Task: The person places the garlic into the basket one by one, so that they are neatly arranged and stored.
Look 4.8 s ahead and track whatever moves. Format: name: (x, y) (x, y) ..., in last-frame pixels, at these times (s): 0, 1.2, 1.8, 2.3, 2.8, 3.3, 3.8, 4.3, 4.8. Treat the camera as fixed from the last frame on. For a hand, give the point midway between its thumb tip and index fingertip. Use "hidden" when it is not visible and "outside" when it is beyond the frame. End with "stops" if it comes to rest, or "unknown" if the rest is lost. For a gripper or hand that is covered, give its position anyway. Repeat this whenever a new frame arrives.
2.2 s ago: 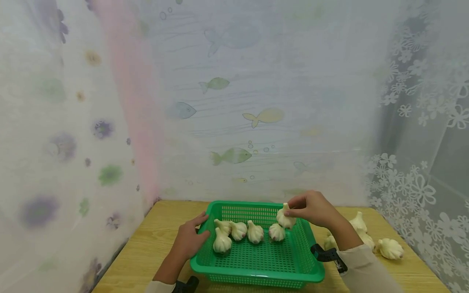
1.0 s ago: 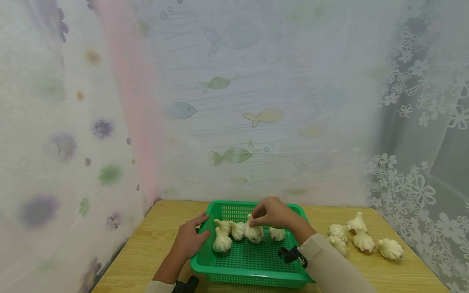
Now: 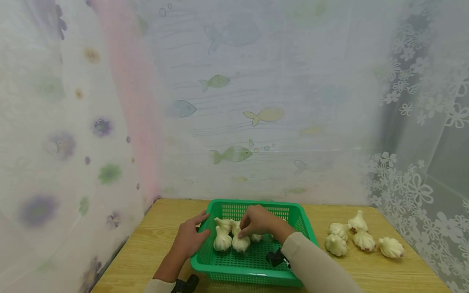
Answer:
right hand: (237, 235) (236, 239) (236, 237) (242, 228) (263, 219) (283, 218) (302, 218) (320, 219) (329, 229)

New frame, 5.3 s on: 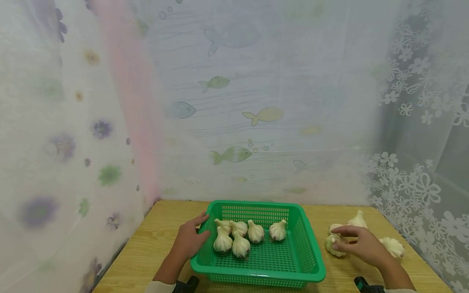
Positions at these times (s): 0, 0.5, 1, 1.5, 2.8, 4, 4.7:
white garlic bulb: (335, 245) (335, 245) (334, 246) (334, 245) (331, 241) (319, 219) (293, 217)
right hand: (330, 237) (330, 241) (330, 242) (330, 239) (329, 234) (315, 211) (290, 211)

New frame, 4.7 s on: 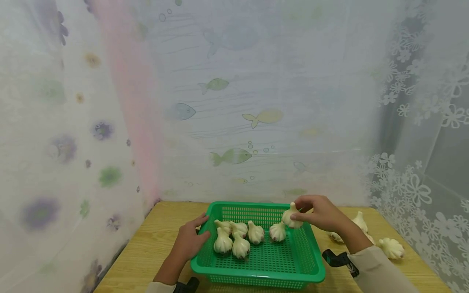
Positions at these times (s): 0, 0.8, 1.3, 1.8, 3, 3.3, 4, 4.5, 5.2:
white garlic bulb: (292, 217) (271, 231) (262, 242) (258, 247) (258, 247) (258, 249) (259, 253) stops
right hand: (289, 211) (267, 228) (257, 238) (253, 242) (252, 241) (251, 241) (254, 239) (258, 232) (285, 224)

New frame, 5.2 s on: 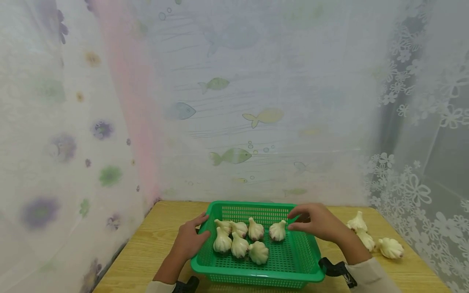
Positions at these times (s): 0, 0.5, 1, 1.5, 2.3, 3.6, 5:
white garlic bulb: (391, 248) (391, 248) (391, 248) (391, 248) (390, 247) (385, 237) (361, 215)
right hand: (285, 224) (308, 218) (349, 204) (384, 212) (381, 232) (381, 227) (347, 208)

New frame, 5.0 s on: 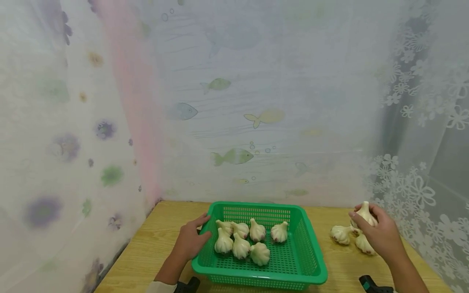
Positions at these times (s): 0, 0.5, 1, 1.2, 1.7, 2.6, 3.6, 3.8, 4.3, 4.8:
white garlic bulb: (364, 217) (339, 210) (315, 207) (305, 205) (287, 211) (278, 235) (276, 244) (276, 246) stops
right hand: (350, 210) (327, 205) (306, 203) (298, 203) (282, 211) (275, 234) (273, 241) stops

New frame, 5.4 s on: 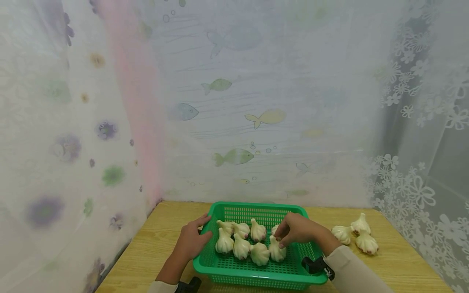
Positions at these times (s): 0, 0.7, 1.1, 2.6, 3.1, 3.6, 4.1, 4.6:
right hand: (275, 242) (282, 231) (295, 225) (369, 221) (365, 228) (362, 233) stops

